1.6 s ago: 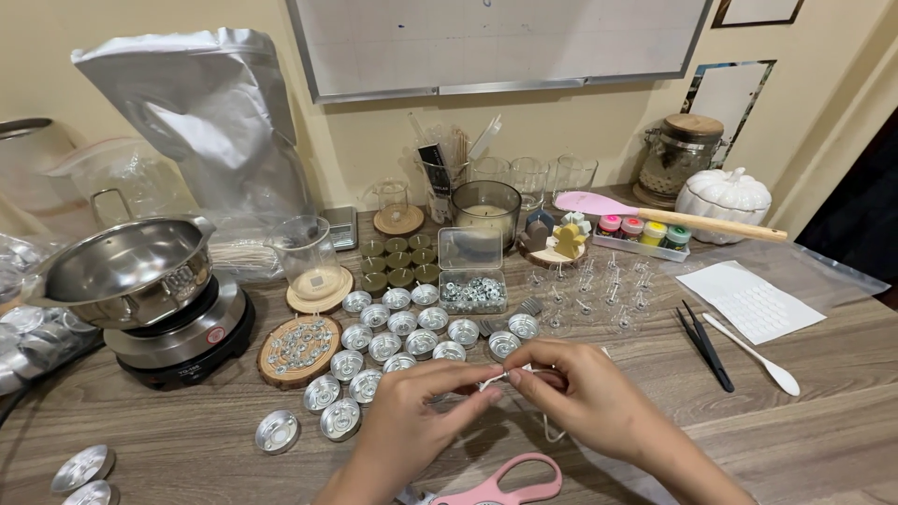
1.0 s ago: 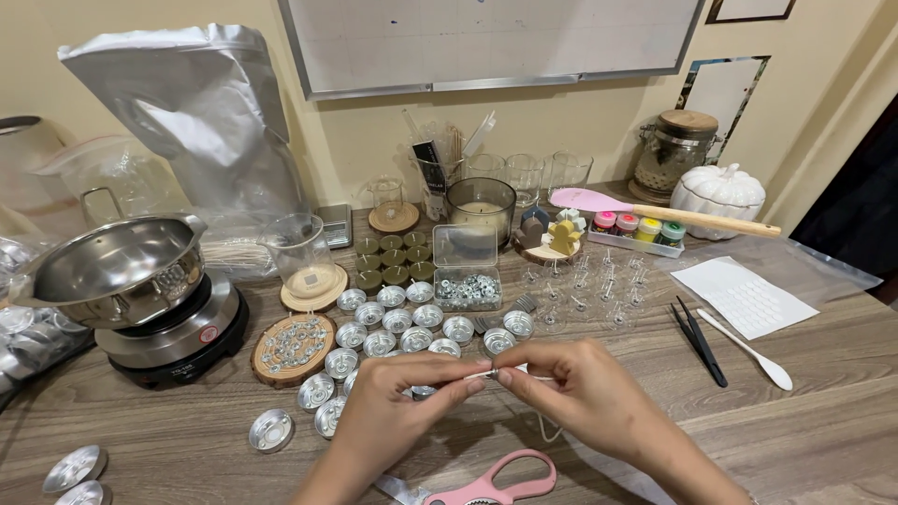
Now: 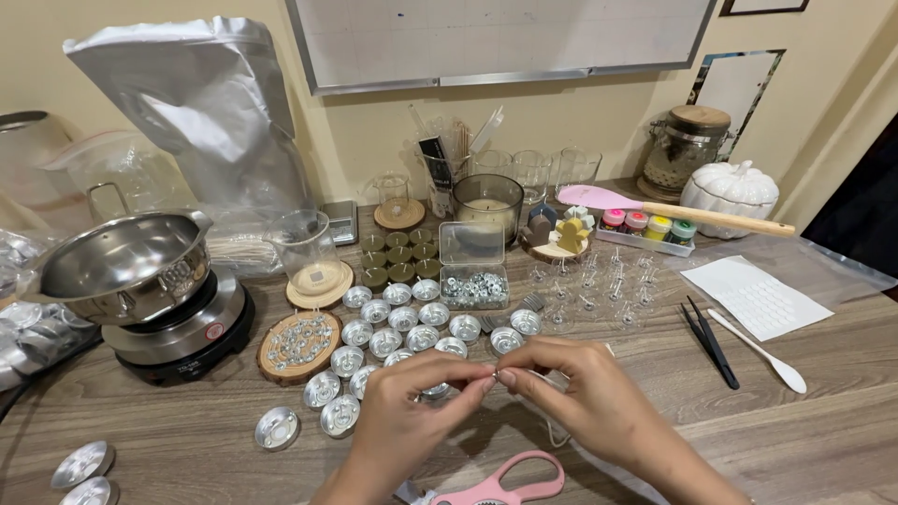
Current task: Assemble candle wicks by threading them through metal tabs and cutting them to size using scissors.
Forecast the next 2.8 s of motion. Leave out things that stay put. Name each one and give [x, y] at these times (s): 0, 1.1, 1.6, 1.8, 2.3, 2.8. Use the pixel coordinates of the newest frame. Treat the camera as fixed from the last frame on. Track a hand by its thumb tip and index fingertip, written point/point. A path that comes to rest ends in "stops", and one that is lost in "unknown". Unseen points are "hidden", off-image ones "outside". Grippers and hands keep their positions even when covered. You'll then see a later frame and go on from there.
pink-handled scissors: [491, 490] [480, 504] outside [588, 484] [558, 489] [533, 433]
long white wick string: [550, 424] [578, 401] [576, 404] [580, 403] [583, 400] [587, 396]
small metal wick tab: [497, 375] [492, 371] [478, 357] [467, 353] [479, 351] [506, 368]
left hand: [482, 389]/[490, 365] [477, 380]/[486, 366] [467, 370]/[472, 355] [456, 362]/[460, 347] [469, 364]/[474, 349] [496, 385]/[499, 367]
right hand: [505, 378]/[494, 366] outside/[518, 490] outside/[539, 462] [624, 487]/[613, 429] [580, 495]/[567, 471] [525, 486]/[530, 463]

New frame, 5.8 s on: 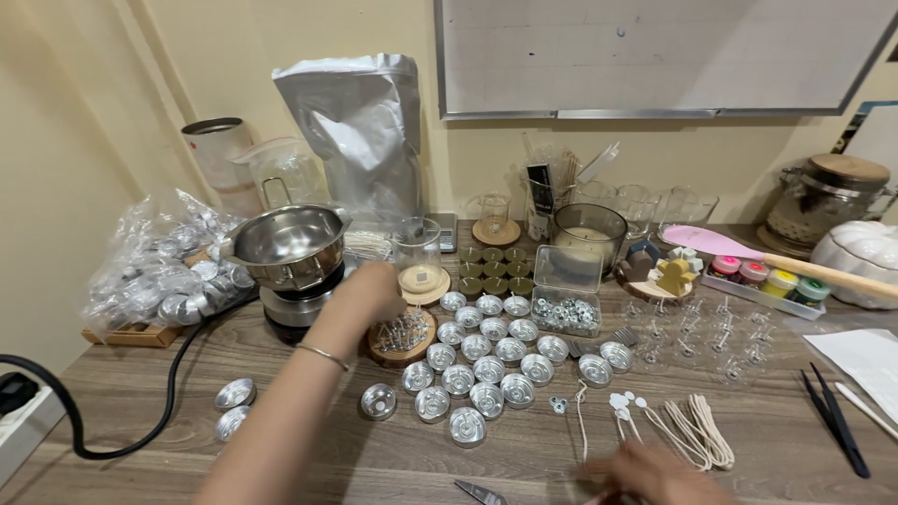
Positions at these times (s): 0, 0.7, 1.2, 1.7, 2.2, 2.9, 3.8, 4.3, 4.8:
pink-handled scissors: [526, 499] [608, 497] stops
long white wick string: [679, 432] [697, 421] [694, 435] [702, 436] [713, 416] [680, 461] [757, 421] [733, 404] [730, 405]
left hand: [389, 303]/[401, 278] [491, 308]/[488, 304] [612, 432]/[613, 413] [603, 430]/[603, 409] [575, 401]/[577, 385] [583, 386]/[583, 381] [597, 384]/[598, 372] stops
right hand: [599, 493]/[592, 463] [587, 408]/[610, 420] [652, 485]/[654, 492] [635, 480]/[635, 483] [589, 409]/[595, 403] [598, 387]/[596, 380] [633, 375]/[634, 373] [620, 383]/[627, 373] [618, 385]/[621, 371]

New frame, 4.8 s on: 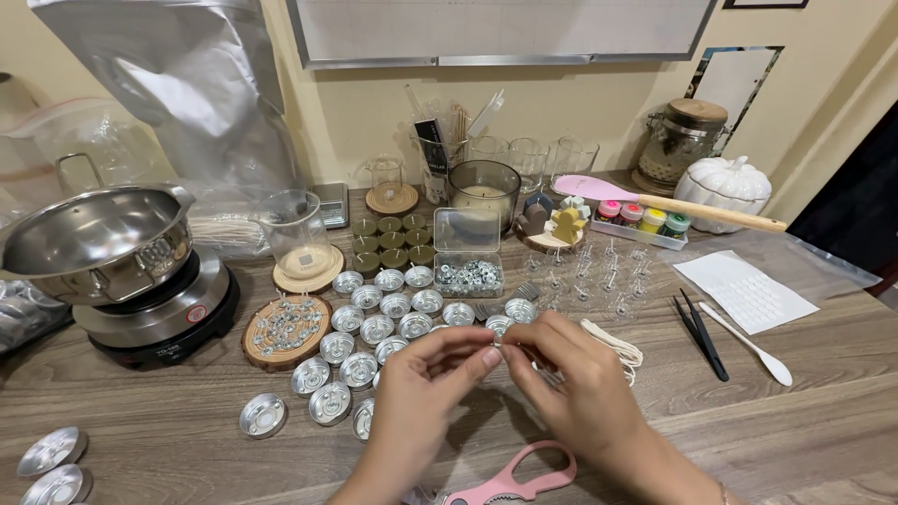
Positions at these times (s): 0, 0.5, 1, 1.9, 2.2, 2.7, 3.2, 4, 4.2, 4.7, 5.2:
long white wick string: [615, 351] [611, 349] [607, 348] [617, 351] [614, 349] [546, 405] [552, 373] [542, 406] [542, 406] [550, 384] [558, 375]
right hand: [509, 354]/[511, 339] [507, 354]/[497, 356] [506, 360]/[506, 342] [510, 359]/[505, 342] [512, 360]/[502, 350] [515, 357]/[507, 324] [507, 370]/[504, 344] [515, 367]/[509, 341] [515, 369]/[506, 339] [516, 366]/[512, 326] [523, 393]/[529, 343]

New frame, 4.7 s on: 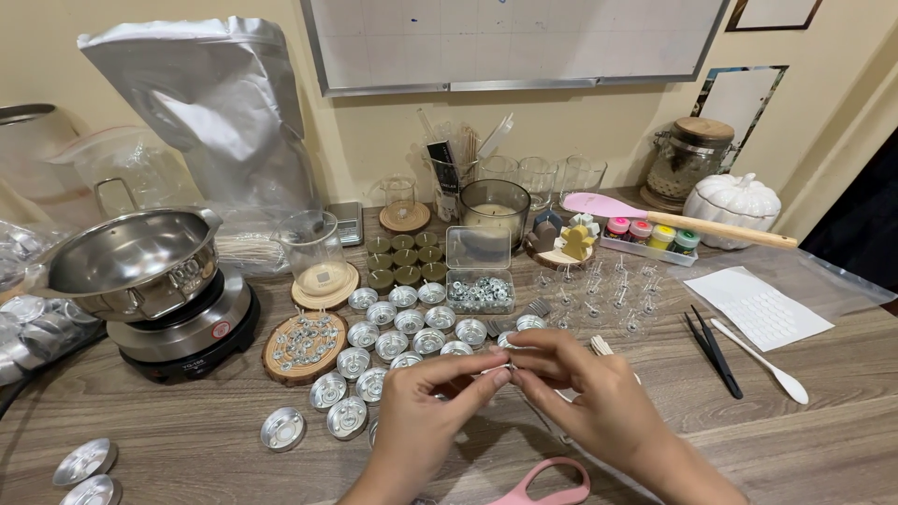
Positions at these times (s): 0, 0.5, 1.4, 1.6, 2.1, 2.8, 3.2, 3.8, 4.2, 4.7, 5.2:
pink-handled scissors: [525, 492] [525, 492] [631, 428] [534, 437] [519, 443] [473, 371] [463, 374] [462, 375] [461, 371] [464, 372] [467, 415]
long white wick string: [554, 396] [563, 387] [590, 400] [592, 396] [593, 398] [594, 399] [587, 396] [588, 395] [584, 392] [586, 390] [612, 440]
small metal wick tab: [509, 365] [507, 364] [485, 346] [483, 346] [460, 335] [440, 321] [438, 322] [440, 324] [437, 322] [442, 325] [433, 355]
left hand: [498, 379]/[501, 359] [494, 376]/[501, 361] [476, 360]/[481, 345] [474, 359]/[477, 345] [456, 347]/[457, 338] [433, 336]/[435, 323] [433, 334]/[436, 320] [434, 334]/[437, 323] [433, 333]/[437, 324] [436, 337]/[442, 331] [435, 367]/[429, 359]
right hand: [522, 378]/[517, 339] [529, 404]/[534, 356] outside/[627, 461] [562, 488]/[541, 465] [541, 483]/[530, 466] [475, 396]/[456, 415] [472, 404]/[454, 416] [461, 405]/[453, 402] [463, 409]/[456, 394] [462, 414]/[455, 386] [472, 441]/[452, 431]

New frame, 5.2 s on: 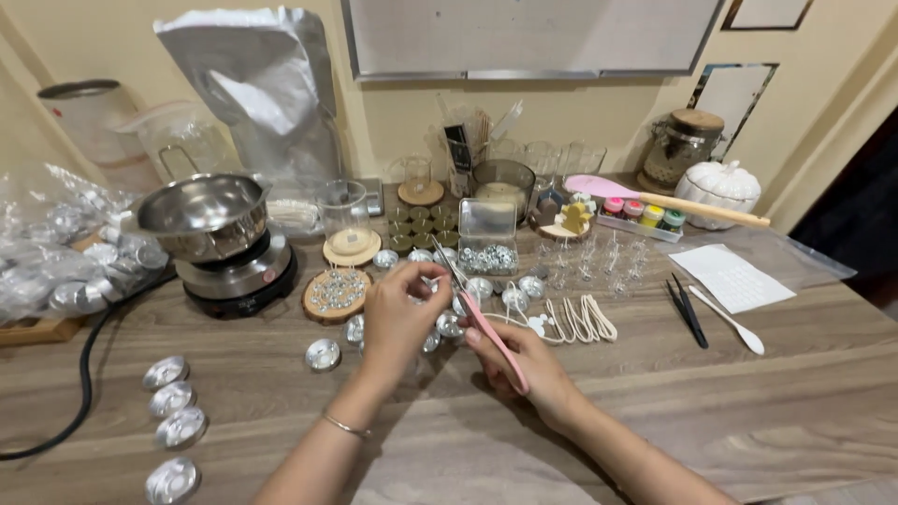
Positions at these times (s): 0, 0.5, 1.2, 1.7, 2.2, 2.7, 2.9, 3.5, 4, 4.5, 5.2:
pink-handled scissors: [471, 307] [472, 314] [470, 313] [466, 316] [466, 311] [465, 311] [464, 311] [502, 333] [472, 406] [471, 402] [483, 401]
long white wick string: [572, 320] [572, 329] [572, 327] [564, 329] [561, 325] [560, 325] [560, 325] [555, 313] [555, 313] [555, 313] [522, 322]
small metal wick tab: [446, 278] [446, 281] [449, 278] [443, 281] [443, 279] [441, 278] [440, 279] [372, 228] hidden hidden hidden
left hand: [448, 285]/[443, 281] [444, 285]/[439, 282] [447, 284]/[444, 283] [442, 284]/[441, 283] [440, 283]/[440, 281] [439, 283]/[439, 283] [439, 283]/[439, 282] [369, 233]/[369, 228] [326, 243]/[327, 236] [329, 261]/[327, 246] [486, 278]/[488, 265]
right hand: [474, 340]/[458, 340] [471, 343]/[457, 343] [470, 341]/[462, 360] [469, 341]/[464, 368] [474, 337]/[462, 359] [468, 339]/[460, 365] [466, 341]/[455, 359] [498, 374]/[502, 334] [523, 424]/[484, 386] [514, 407]/[495, 387] [514, 272]/[512, 268]

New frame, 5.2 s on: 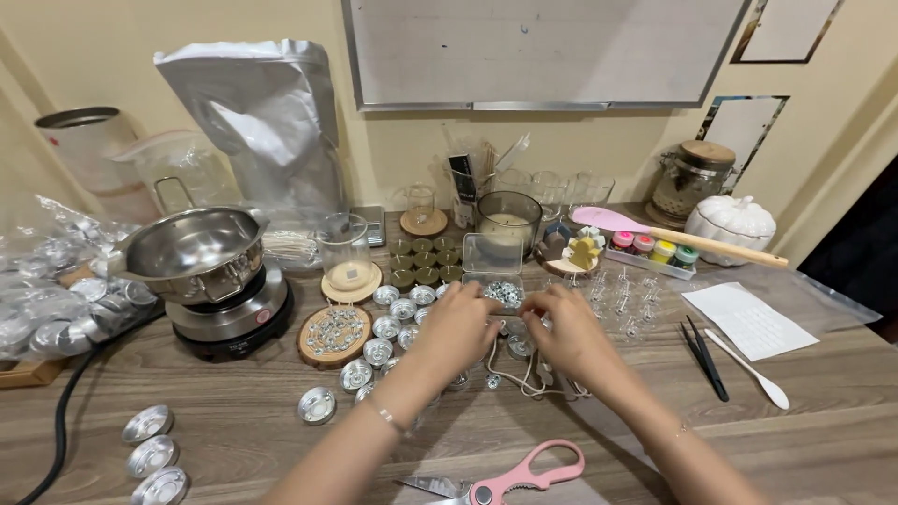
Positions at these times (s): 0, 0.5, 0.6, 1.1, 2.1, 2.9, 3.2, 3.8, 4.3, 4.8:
long white wick string: [539, 382] [546, 381] [548, 379] [546, 387] [594, 362] [598, 356] [610, 360] [560, 324] [618, 360] [611, 356]
left hand: [497, 325]/[499, 310] [516, 307]/[516, 303] [510, 307]/[511, 303] [496, 355]/[495, 337] [481, 342]/[479, 332] [485, 347]/[481, 338] [499, 359]/[492, 323] [495, 373]/[489, 365] [486, 333]/[494, 332] [489, 340]/[495, 333]
right hand: [527, 317]/[524, 313] [530, 307]/[508, 308] [524, 310]/[505, 317] [507, 347]/[496, 350] [494, 343]/[495, 334] [496, 347]/[496, 341] [509, 344]/[507, 340] [529, 319]/[526, 312] [514, 336]/[516, 325] [509, 342]/[509, 330]

